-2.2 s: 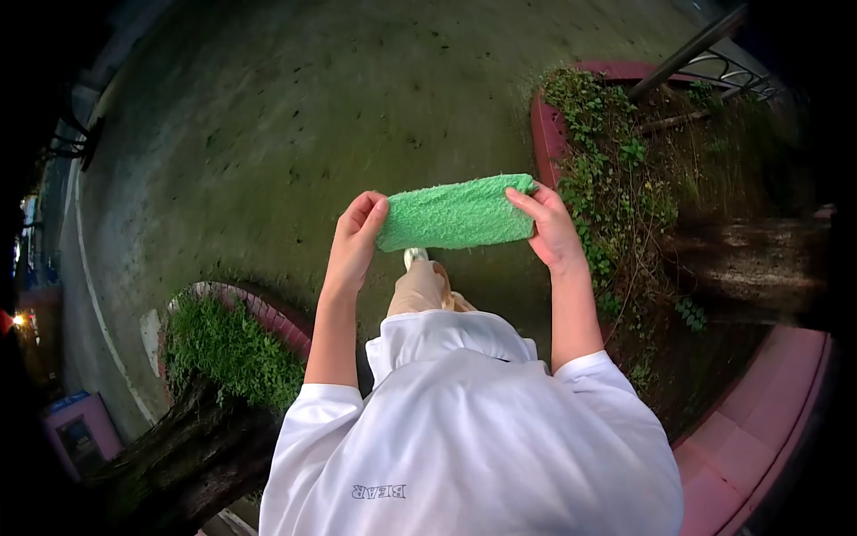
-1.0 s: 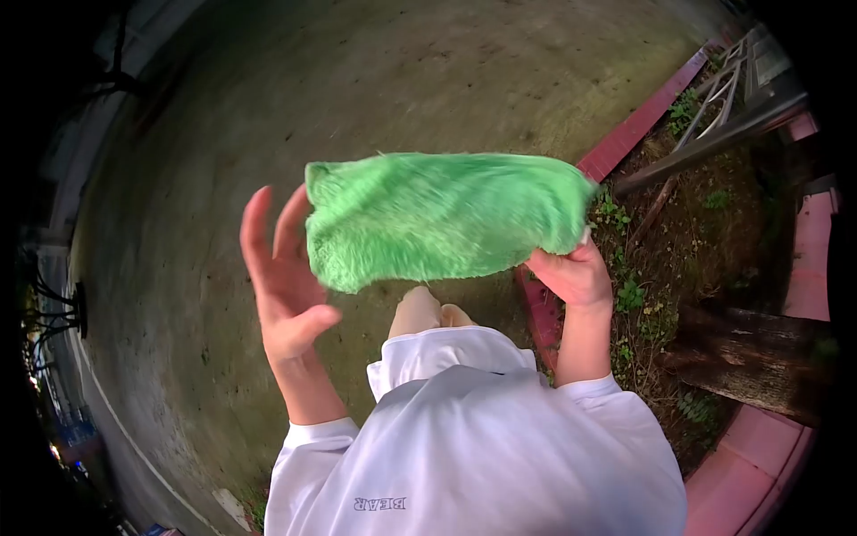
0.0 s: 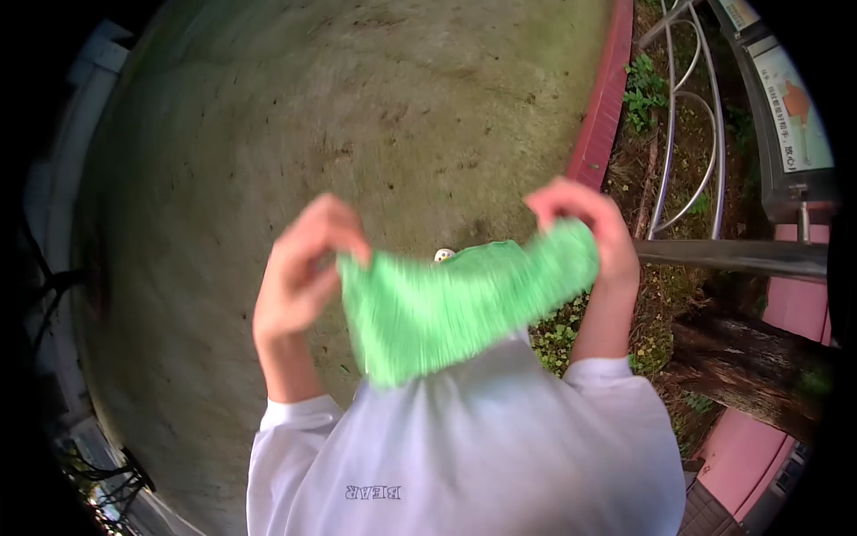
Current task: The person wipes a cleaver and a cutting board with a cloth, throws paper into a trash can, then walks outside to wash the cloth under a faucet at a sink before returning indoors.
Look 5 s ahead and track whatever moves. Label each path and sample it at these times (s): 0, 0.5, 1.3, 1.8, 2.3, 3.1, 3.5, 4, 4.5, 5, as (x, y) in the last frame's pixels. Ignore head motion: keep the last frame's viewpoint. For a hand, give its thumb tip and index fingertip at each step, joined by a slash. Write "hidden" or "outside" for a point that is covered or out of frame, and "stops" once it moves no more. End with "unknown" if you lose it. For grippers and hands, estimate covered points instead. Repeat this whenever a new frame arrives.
green cloth: (455, 306) outside outside outside outside outside outside outside outside outside
left hand: (346, 266)/(357, 253) outside outside outside outside outside outside outside outside outside
right hand: (548, 238)/(537, 211) outside outside outside outside outside outside outside outside outside

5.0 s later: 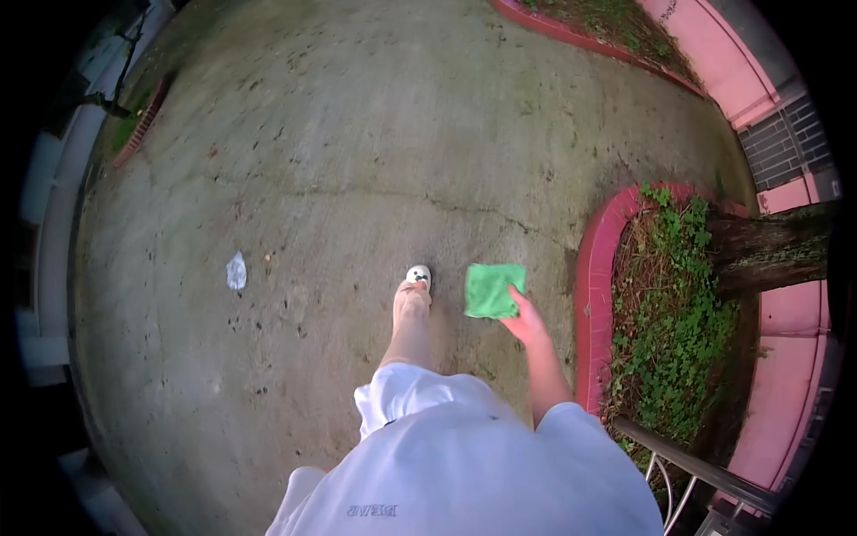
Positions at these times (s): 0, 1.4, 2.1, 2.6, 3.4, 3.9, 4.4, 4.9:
green cloth: (493, 291) (504, 16) outside outside outside outside outside outside
left hand: (343, 449)/(343, 455) outside/(386, 1) outside outside outside outside outside outside
right hand: (515, 292)/(505, 287) (513, 9)/(514, 14) outside outside outside outside outside outside

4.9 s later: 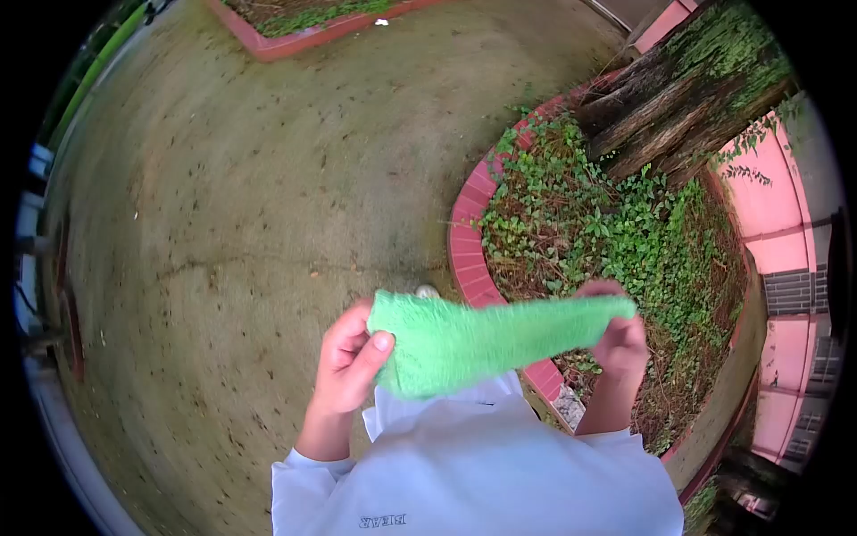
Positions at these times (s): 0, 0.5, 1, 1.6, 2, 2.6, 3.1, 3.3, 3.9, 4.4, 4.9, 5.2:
green cloth: (482, 340) (443, 18) outside outside outside outside outside outside outside outside stops
metal door with red decoration: (629, 11) (629, 11) (629, 11) (629, 11) (629, 11) (629, 11) (629, 11) (629, 11) (629, 11) outside outside outside
left hand: (386, 327)/(398, 311) outside outside outside outside outside outside outside outside outside stops
right hand: (591, 346)/(579, 300) (484, 22)/(475, 25) outside outside outside outside outside outside outside stops

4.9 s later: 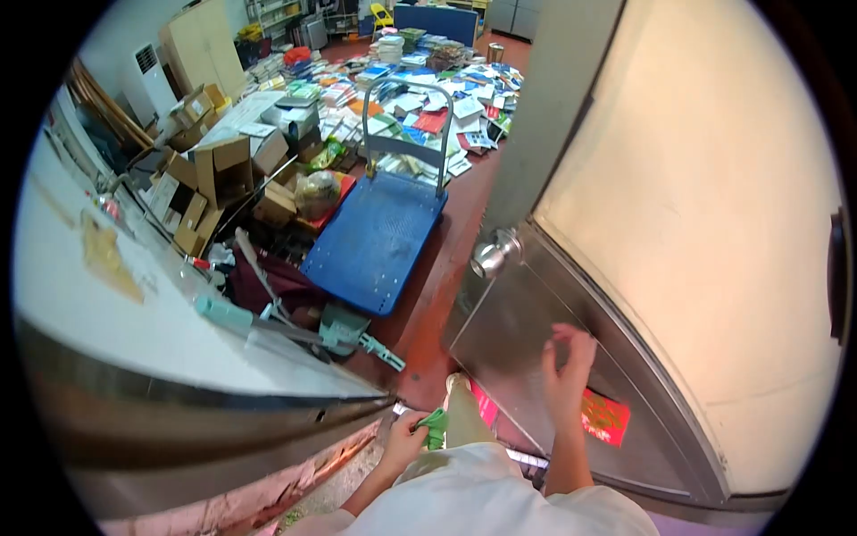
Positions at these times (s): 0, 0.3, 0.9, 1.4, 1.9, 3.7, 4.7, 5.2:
green cloth: (434, 427) (458, 325) (469, 188) (489, 130) (529, 115) hidden (541, 98) (574, 84)
metal door with red decoration: (623, 308) (646, 272) (666, 313) (660, 308) (650, 287) (701, 252) (701, 252) hidden
left hand: (430, 427)/(436, 416) (448, 334)/(450, 325) (460, 186)/(464, 184) (488, 127)/(493, 127) (521, 111)/(526, 112) (533, 142)/(539, 147) (541, 96)/(544, 99) (574, 83)/(575, 86)
right hand: (556, 343)/(565, 325) (506, 271)/(507, 254) (565, 214)/(569, 216) (582, 210)/(584, 215) (583, 194)/(586, 198) (564, 287)/(562, 299) (541, 207)/(536, 210) (595, 108)/(591, 110)

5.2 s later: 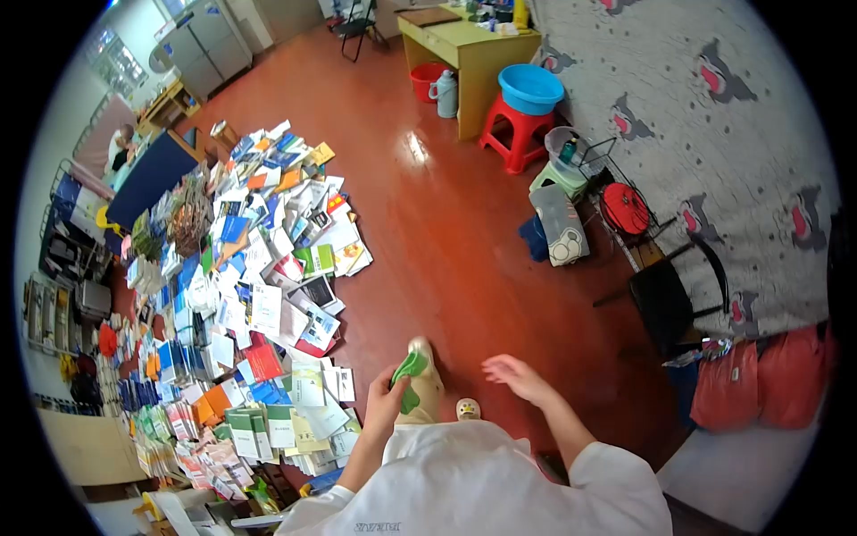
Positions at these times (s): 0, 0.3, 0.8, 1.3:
green cloth: (408, 377) (393, 237) (407, 120) (395, 49)
left hand: (406, 377)/(411, 368) (394, 250)/(399, 241) (361, 141)/(363, 142) (347, 118)/(343, 132)
right hand: (495, 368)/(487, 367) (401, 239)/(388, 249) (413, 111)/(407, 119) (402, 44)/(402, 48)

